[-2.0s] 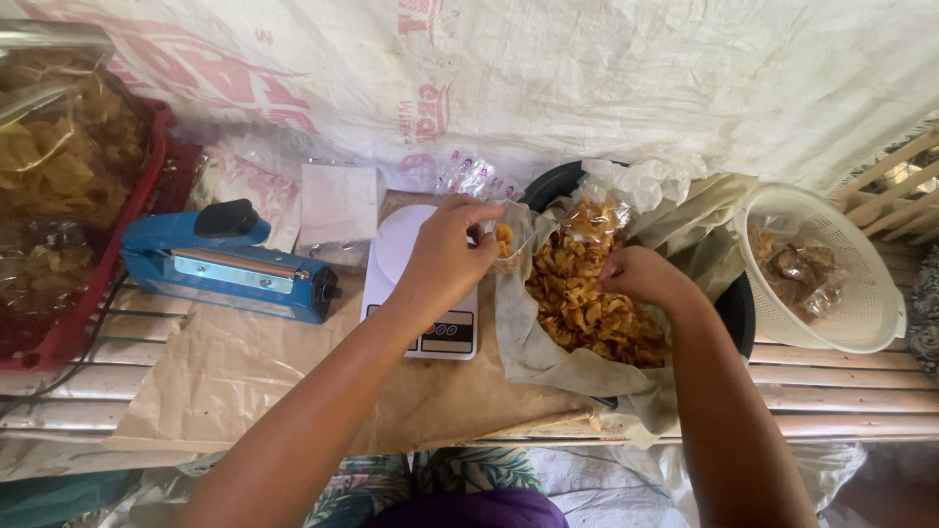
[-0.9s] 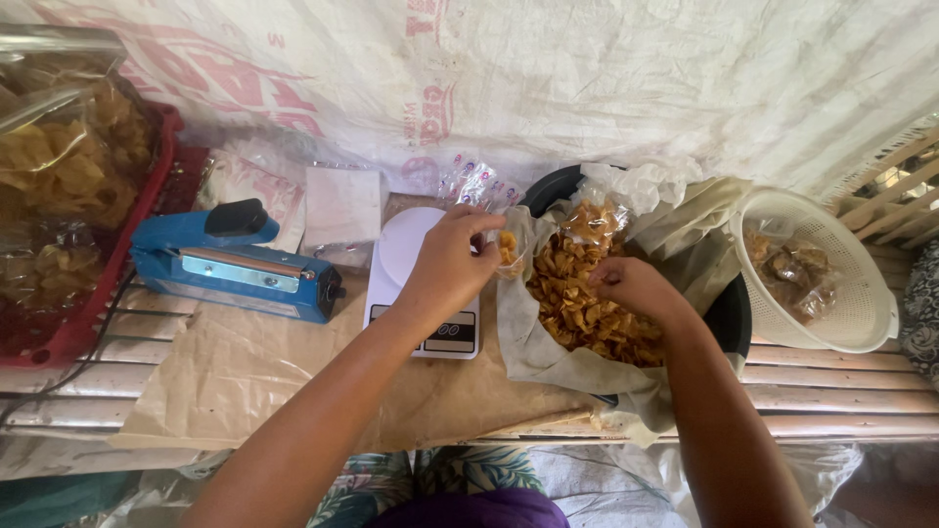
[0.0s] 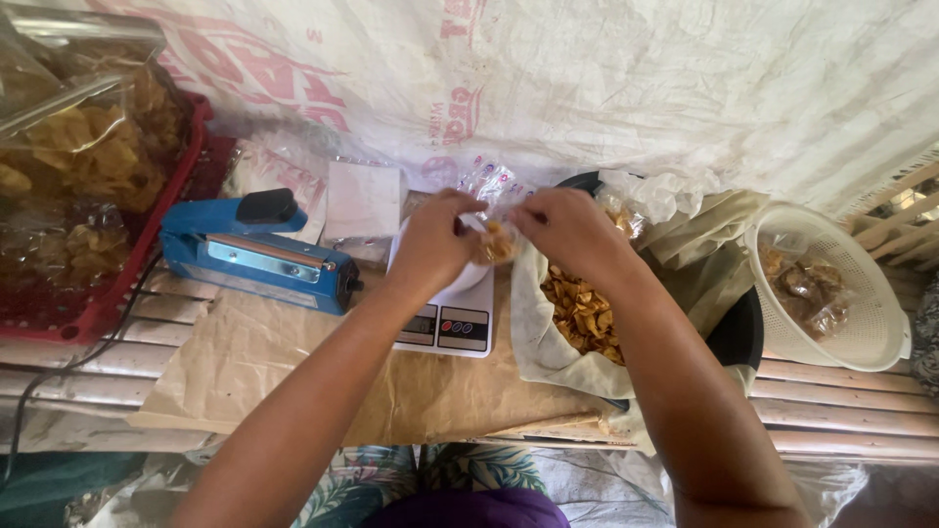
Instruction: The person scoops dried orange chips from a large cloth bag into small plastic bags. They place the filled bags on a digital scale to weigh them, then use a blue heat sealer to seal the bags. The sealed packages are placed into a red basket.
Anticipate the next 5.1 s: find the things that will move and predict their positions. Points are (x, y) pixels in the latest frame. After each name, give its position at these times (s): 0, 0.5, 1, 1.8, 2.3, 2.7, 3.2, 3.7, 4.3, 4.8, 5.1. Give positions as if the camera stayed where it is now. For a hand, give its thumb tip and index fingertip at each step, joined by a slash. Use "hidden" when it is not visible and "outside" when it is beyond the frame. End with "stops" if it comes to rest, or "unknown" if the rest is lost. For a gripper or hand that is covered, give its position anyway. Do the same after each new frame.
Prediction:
small clear plastic bag of chips: (496, 239) (439, 235) (443, 255) (452, 268) (531, 249) (518, 250) (576, 251) (606, 248) (605, 261) (594, 232) (586, 234)
left hand: (476, 238)/(483, 210) (418, 238)/(432, 221) (426, 280)/(441, 274) (443, 263)/(441, 258) (513, 237)/(527, 215) (504, 238)/(518, 216) (558, 242)/(575, 214) (587, 241)/(600, 216) (593, 264)/(606, 233) (579, 227)/(585, 198) (569, 230)/(580, 199)
right hand: (510, 213)/(513, 212) (475, 243)/(461, 226) (544, 269)/(536, 262) (562, 285)/(555, 274) (561, 273)/(540, 253) (605, 291)/(591, 283) (594, 298)/(592, 293) (607, 299)/(612, 282) (657, 251)/(653, 241) (587, 272)/(587, 275) (578, 303)/(578, 296)

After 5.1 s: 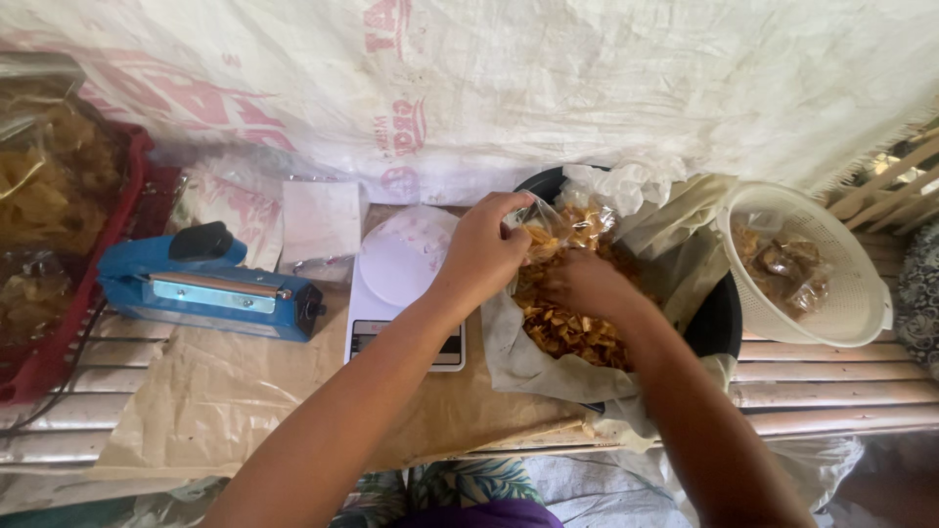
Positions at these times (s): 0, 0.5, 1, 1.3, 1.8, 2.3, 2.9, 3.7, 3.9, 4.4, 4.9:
small clear plastic bag of chips: (541, 233) (549, 232) (543, 245) (522, 237) (385, 183) (414, 215) (424, 220) (411, 256) (397, 261) (398, 257) (416, 254)
shiny printed plastic wrapper: (418, 238) (418, 238) (418, 238) (418, 238) (432, 207) (447, 225) (445, 222) stops
left hand: (522, 231)/(532, 197) (530, 234)/(538, 200) (530, 242)/(536, 208) (511, 239)/(510, 207) (366, 176)/(366, 136) (396, 209)/(401, 181) (391, 212)/(405, 204) (400, 277)/(400, 270) (384, 264)/(388, 248) (365, 279)/(384, 260) (397, 300)/(408, 276)
right hand: (550, 299)/(550, 291) (532, 267)/(524, 245) (601, 210)/(598, 190) (561, 195)/(553, 178) (434, 222)/(431, 219) (445, 168)/(438, 167) (441, 196)/(440, 187) (437, 276)/(445, 252) (481, 268)/(491, 253) (560, 252)/(559, 227) (518, 264)/(506, 253)

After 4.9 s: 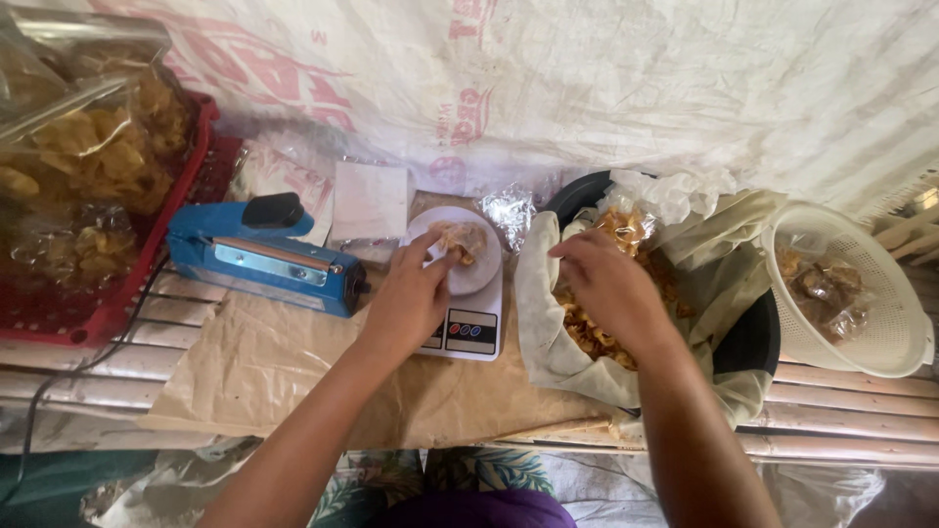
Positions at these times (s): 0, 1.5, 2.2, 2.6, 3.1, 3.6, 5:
small clear plastic bag of chips: (464, 245) (463, 252) (471, 252) (465, 261) (464, 282) (466, 268) (449, 258)
left hand: (441, 288)/(454, 265) (443, 220)/(452, 206) (447, 231)/(459, 215) (444, 237)/(456, 225) (443, 270)/(454, 266) (441, 254)/(457, 244) (409, 293)/(430, 281)
right hand: (566, 264)/(552, 253) (482, 351)/(460, 319) (470, 369)/(454, 334) (500, 320)/(487, 282) (506, 286)/(511, 285) (503, 269)/(507, 274) (511, 317)/(499, 305)

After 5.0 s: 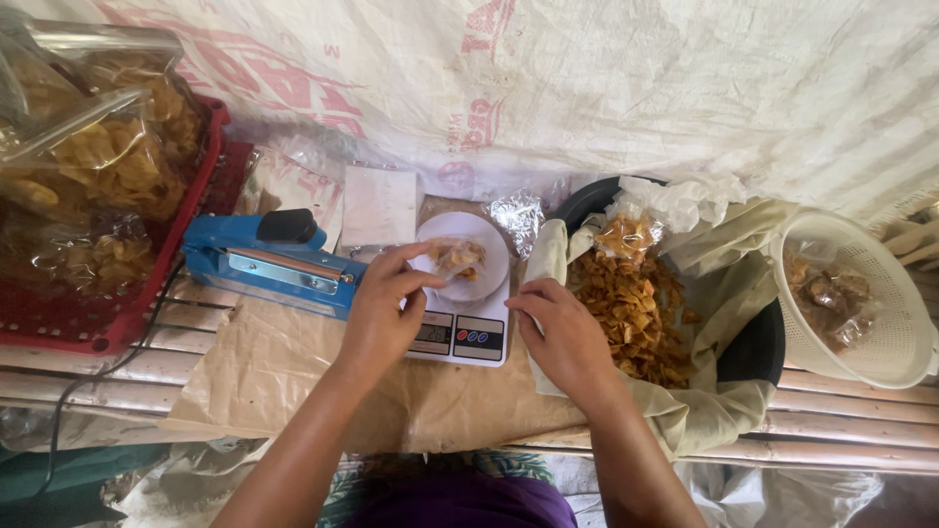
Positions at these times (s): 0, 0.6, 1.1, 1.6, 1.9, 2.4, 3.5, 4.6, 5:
small clear plastic bag of chips: (459, 258) (453, 251) (458, 254) (459, 257) (457, 256) (459, 252) (460, 259) (474, 297) (486, 258)
left hand: (419, 294)/(440, 282) (437, 310)/(449, 274) (436, 306)/(456, 267) (434, 305)/(457, 275) (433, 307)/(455, 280) (431, 311)/(450, 283) (442, 315)/(460, 293) (449, 292)/(441, 278) (457, 243)/(448, 200)
right hand: (522, 318)/(510, 305) (462, 279)/(465, 272) (483, 287)/(480, 273) (669, 286)/(672, 276) (648, 301)/(653, 291) (476, 288)/(478, 269) (505, 334)/(477, 294) (502, 293)/(510, 285) (532, 257)/(542, 219)

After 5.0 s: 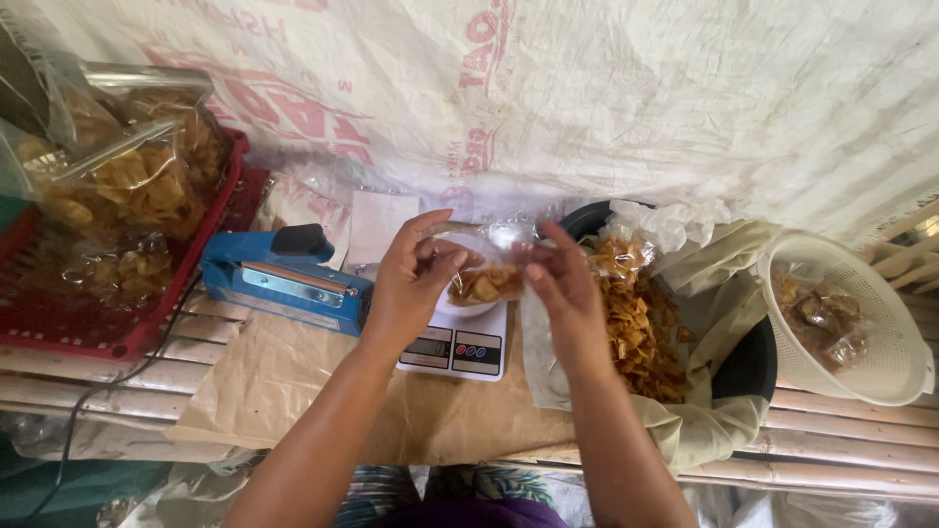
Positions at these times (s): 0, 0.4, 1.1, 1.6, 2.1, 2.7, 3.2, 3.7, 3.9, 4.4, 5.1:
small clear plastic bag of chips: (487, 274) (486, 298) (451, 309) (465, 311) (447, 313) (399, 296) (310, 308) (284, 284) (286, 288) (289, 290) (293, 283)
left hand: (460, 261)/(452, 222) (466, 274)/(466, 263) (421, 264)/(429, 264) (436, 293)/(430, 253) (416, 275)/(424, 277) (359, 267)/(372, 270) (293, 306)/(303, 295) (285, 305)/(282, 285) (286, 295)/(273, 280) (297, 300)/(269, 283) (302, 298)/(267, 274)
right hand: (530, 274)/(539, 239) (524, 274)/(503, 274) (491, 278)/(479, 276) (492, 277)/(480, 274) (487, 278)/(470, 272) (426, 259)/(412, 254) (365, 236)/(344, 209) (319, 298)/(293, 288) (324, 303)/(296, 292) (347, 300)/(313, 285) (341, 308)/(307, 276)

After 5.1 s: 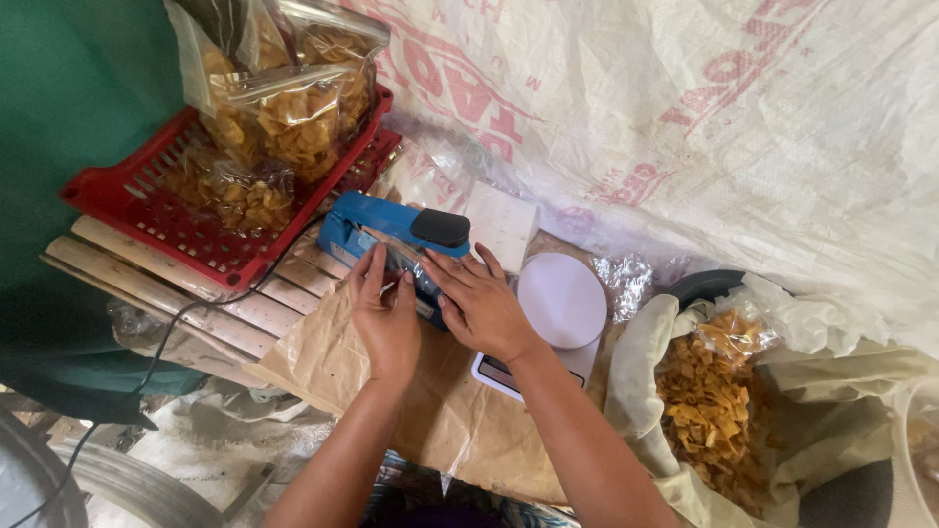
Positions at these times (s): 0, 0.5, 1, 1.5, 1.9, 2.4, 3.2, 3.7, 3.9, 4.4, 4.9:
left hand: (409, 280)/(385, 246) (408, 276)/(374, 245) (407, 279)/(367, 245) (407, 281)/(365, 245) (407, 283)/(368, 243) (391, 278)/(385, 265) (405, 283)/(379, 254) (409, 279)/(380, 248) (410, 275)/(381, 243) (411, 280)/(373, 248) (413, 285)/(390, 255)
right hand: (445, 304)/(425, 262) (454, 298)/(434, 264) (439, 263)/(426, 234) (447, 281)/(437, 252) (450, 284)/(439, 258) (447, 285)/(437, 262) (448, 289)/(436, 262) (447, 287)/(434, 254) (444, 268)/(433, 236) stops

